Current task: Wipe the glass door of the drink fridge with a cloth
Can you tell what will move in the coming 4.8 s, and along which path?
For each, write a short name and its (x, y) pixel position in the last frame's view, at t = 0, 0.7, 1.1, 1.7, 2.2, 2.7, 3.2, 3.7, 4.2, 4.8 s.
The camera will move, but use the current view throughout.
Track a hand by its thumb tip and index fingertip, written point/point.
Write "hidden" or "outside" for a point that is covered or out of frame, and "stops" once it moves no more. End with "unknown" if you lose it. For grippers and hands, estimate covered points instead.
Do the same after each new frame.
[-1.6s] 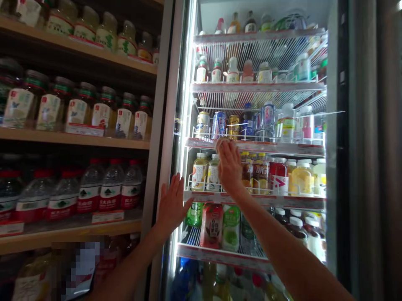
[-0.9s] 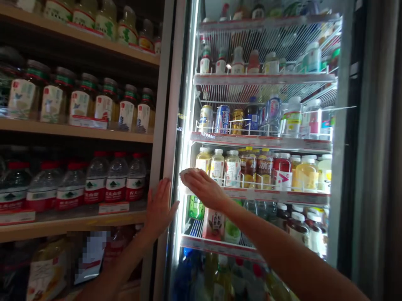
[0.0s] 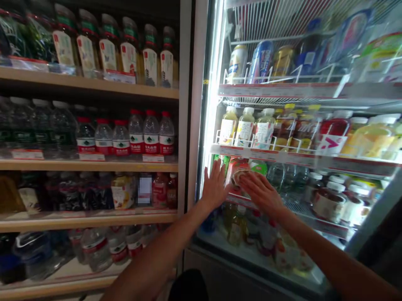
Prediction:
small beige wiping cloth: (241, 176) (371, 178) (341, 177) (366, 188) (321, 185) (306, 186) (328, 194) (357, 204) (365, 197) (288, 172)
left hand: (230, 183)/(226, 165) (249, 185)/(239, 166) (250, 185)/(238, 166) (269, 195)/(265, 176) (271, 195)/(266, 176) (268, 196)/(265, 177) (266, 197)/(266, 179) (263, 200)/(265, 184) (256, 203)/(259, 189) (267, 200)/(271, 186)
right hand: (252, 187)/(238, 178) (338, 187)/(360, 172) (321, 192)/(335, 177) (346, 205)/(366, 190) (319, 204)/(325, 189) (307, 203)/(307, 189) (321, 212)/(327, 198) (333, 217)/(348, 204) (337, 210)/(351, 196) (284, 192)/(300, 175)

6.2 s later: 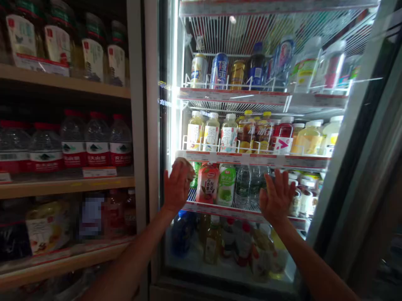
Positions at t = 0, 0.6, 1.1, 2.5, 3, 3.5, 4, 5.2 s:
small beige wiping cloth: (185, 168) (212, 172) (218, 164) (212, 118) (261, 146) (276, 122) (312, 103) (264, 188)
left hand: (193, 183)/(193, 170) (207, 184)/(217, 175) (211, 173)/(225, 167) (214, 139)/(221, 122) (252, 153)/(268, 150) (272, 138)/(288, 129) (312, 127)/(327, 113) (252, 202)/(268, 200)
right hand: (263, 189)/(267, 173) (262, 190)/(269, 175) (271, 171)/(284, 152) (276, 168)/(286, 150) (289, 166)/(299, 146) (309, 166)/(323, 145) (340, 173)/(357, 152) (290, 193)/(299, 175)

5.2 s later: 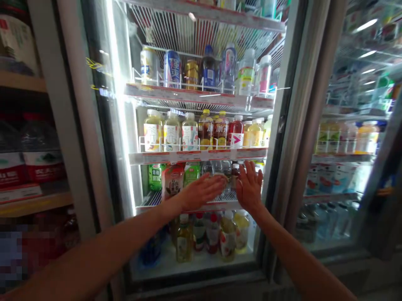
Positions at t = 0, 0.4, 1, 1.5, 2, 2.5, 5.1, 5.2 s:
small beige wiping cloth: (219, 181) (206, 197) (176, 168) (174, 196) (117, 185) (111, 171) (205, 130) (222, 128)
left hand: (209, 196)/(222, 191) (196, 211)/(208, 207) (173, 189)/(183, 182) (166, 203)/(178, 199) (128, 202)/(131, 189) (131, 182)/(126, 167) (169, 137)/(145, 107) (168, 136)/(145, 107)
right hand: (238, 181)/(241, 166) (231, 184)/(231, 169) (207, 188)/(202, 174) (197, 191)/(190, 175) (201, 189)/(196, 175) (203, 185)/(199, 171) (217, 146)/(212, 130) (227, 143)/(222, 127)

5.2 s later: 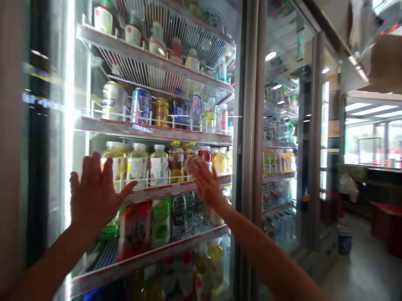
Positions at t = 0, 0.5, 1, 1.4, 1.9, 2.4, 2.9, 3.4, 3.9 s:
small beige wiping cloth: (193, 165) (217, 146) (218, 143) (232, 138) (194, 129) (146, 142) (117, 135) (223, 118) (204, 101)
left hand: (137, 181)/(111, 153) (131, 182)/(109, 157) (131, 182)/(109, 158) (132, 182)/(110, 158) (131, 183)/(109, 158) (123, 183)/(99, 157) (96, 180)/(65, 153) (101, 143)/(66, 117) (97, 141)/(67, 116)
right hand: (199, 178)/(194, 165) (210, 162)/(212, 147) (205, 159)/(209, 144) (214, 151)/(220, 136) (190, 151)/(190, 133) (165, 154)/(154, 136) (138, 152)/(121, 136) (215, 132)/(218, 120) (190, 116)/(190, 99)

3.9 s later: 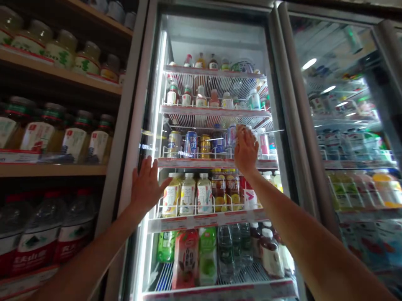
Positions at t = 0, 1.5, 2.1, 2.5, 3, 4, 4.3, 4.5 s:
small beige wiping cloth: (242, 133) (222, 235) (290, 198) (279, 211) (226, 249) (165, 253) outside (175, 265)
left hand: (169, 175)/(154, 160) (192, 247)/(186, 220) (219, 248)/(212, 222) (220, 256)/(213, 228) (202, 273)/(195, 241) outside/(130, 268) outside/(115, 279) outside/(126, 277)
right hand: (231, 147)/(230, 133) (236, 234)/(220, 227) (289, 224)/(286, 208) (277, 243)/(275, 228) (240, 257)/(226, 242) (171, 279)/(158, 266) outside (184, 298)/(170, 285)

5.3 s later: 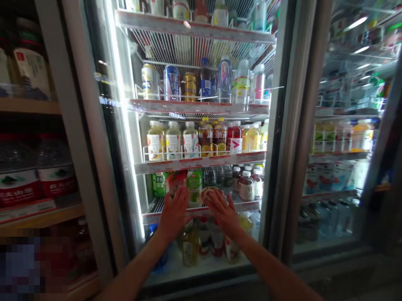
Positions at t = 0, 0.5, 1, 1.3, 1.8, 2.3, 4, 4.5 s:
small beige wiping cloth: (209, 195) (220, 197) (236, 192) (228, 196) (190, 205) (196, 176) (136, 104) hidden
left hand: (194, 214)/(191, 193) (195, 212)/(191, 192) (194, 212)/(190, 192) (193, 213)/(189, 193) (173, 212)/(161, 193) (159, 213)/(149, 195) (159, 115)/(150, 98) unknown
right hand: (220, 211)/(211, 203) (232, 208)/(224, 197) (239, 207)/(236, 195) (230, 211)/(225, 200) (202, 214)/(191, 205) (197, 195)/(188, 184) (233, 161)/(236, 146) (242, 142)/(248, 125)

